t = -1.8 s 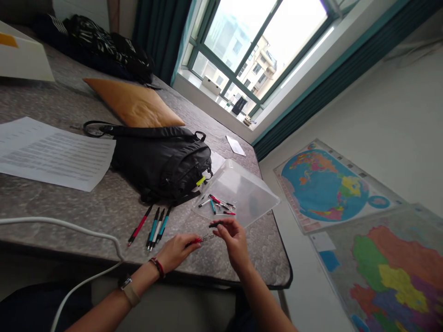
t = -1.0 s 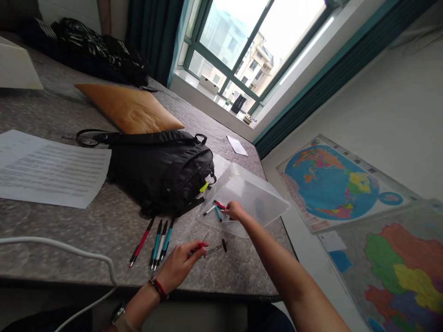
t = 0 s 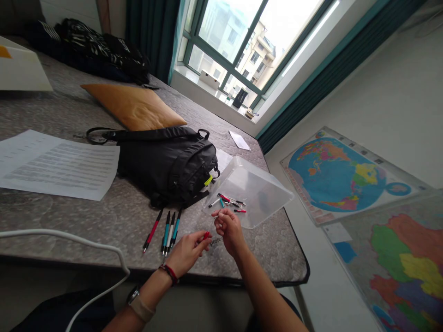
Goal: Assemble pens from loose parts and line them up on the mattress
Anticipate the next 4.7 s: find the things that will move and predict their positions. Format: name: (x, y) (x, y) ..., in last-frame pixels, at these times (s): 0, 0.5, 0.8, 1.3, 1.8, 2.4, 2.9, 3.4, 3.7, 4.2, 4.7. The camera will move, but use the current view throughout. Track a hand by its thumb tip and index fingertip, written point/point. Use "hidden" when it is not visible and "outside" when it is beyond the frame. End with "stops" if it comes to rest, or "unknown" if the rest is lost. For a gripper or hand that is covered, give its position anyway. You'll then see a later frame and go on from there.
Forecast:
red pen barrel: (206, 236) (204, 239) (204, 240) (204, 240) (206, 238) (207, 253) (228, 249) (242, 249) stops
black pen grip section: hidden hidden hidden hidden (233, 236) (241, 242) (264, 236) (276, 237) stops
left hand: (212, 239)/(212, 242) (210, 241)/(210, 243) (209, 242)/(208, 245) (209, 242)/(209, 246) (213, 242)/(212, 243) (212, 257)/(210, 258) (231, 253)/(229, 260) (246, 251)/(243, 256) stops
right hand: (221, 217)/(221, 218) (219, 218)/(220, 219) (220, 218)/(222, 220) (215, 225)/(217, 227) (232, 233)/(233, 230) (238, 246)/(236, 237) (262, 237)/(256, 231) (274, 237)/(270, 232) stops

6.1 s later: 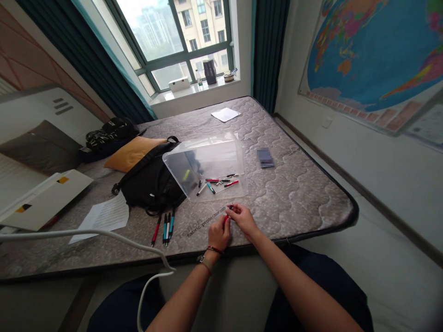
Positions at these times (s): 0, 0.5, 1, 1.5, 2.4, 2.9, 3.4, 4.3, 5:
red pen barrel: (226, 219) (227, 217) (227, 218) (227, 217) (227, 218) (228, 216) (231, 213) (239, 208) (223, 223)
black pen grip section: (232, 208) (234, 208) (233, 206) (232, 208) hidden hidden hidden (234, 217) (225, 215)
left hand: (229, 221)/(230, 223) (229, 220)/(229, 223) (229, 221)/(230, 225) (228, 221)/(230, 223) (229, 220)/(230, 222) (228, 220)/(229, 222) (232, 220)/(231, 224) (231, 222)/(233, 221) (219, 219)/(220, 218)
right hand: (227, 211)/(228, 207) (227, 210)/(228, 209) (230, 208)/(231, 203) (229, 209)/(231, 207) (230, 207)/(230, 207) (231, 208)/(228, 205) (234, 202)/(236, 203) (242, 195)/(243, 196) (225, 211)/(224, 210)

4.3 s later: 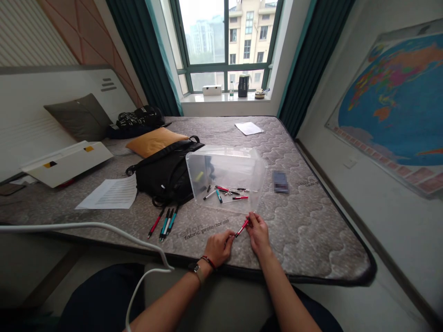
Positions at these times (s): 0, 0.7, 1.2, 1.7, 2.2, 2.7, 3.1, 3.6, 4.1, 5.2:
red pen barrel: (244, 226) (225, 236) (218, 251) (178, 229) (169, 230) (173, 230) (176, 230) (179, 229) (179, 230) (175, 217)
black pen grip section: (237, 233) (229, 228) (222, 244) (179, 215) (170, 218) (175, 220) (179, 222) (182, 222) (179, 220) (166, 215)
left hand: (233, 238)/(235, 238) (223, 232)/(223, 230) (213, 254)/(217, 256) (178, 219)/(184, 220) (161, 216)/(180, 216) unknown
right hand: (251, 214)/(251, 215) (230, 224)/(229, 223) (228, 236)/(220, 237) (228, 227)/(223, 230) (232, 228)/(223, 228) (222, 231)/(222, 233) (220, 205)/(225, 209) (241, 194)/(240, 191) (239, 190)/(236, 190) (228, 197)/(231, 197)

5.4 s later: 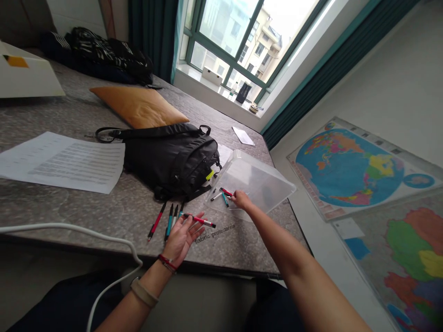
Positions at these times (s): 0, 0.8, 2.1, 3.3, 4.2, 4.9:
red pen barrel: (200, 220) (204, 227) (207, 224) (209, 232) (211, 232) (216, 231)
black pen grip section: (187, 216) (194, 219) (194, 219) (198, 230) (198, 229) (203, 230)
left hand: (194, 218)/(191, 218) (201, 218)/(196, 220) (201, 220)/(196, 221) (208, 233)/(201, 231) (202, 229)/(199, 229) (210, 231)/(203, 229)
right hand: (230, 198)/(233, 199) (231, 201)/(229, 198) (226, 232)/(226, 230) (226, 236)/(226, 237) (226, 234)/(223, 232) (235, 230)/(230, 227)

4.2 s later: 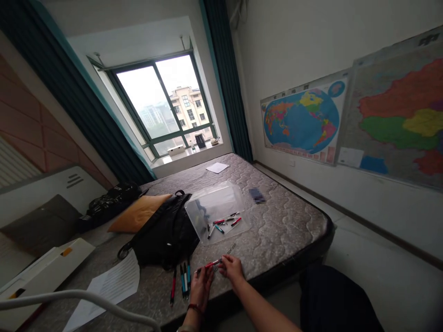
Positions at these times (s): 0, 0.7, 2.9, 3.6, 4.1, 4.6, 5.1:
right hand: (220, 257)/(222, 257) (223, 248)/(224, 248) unknown

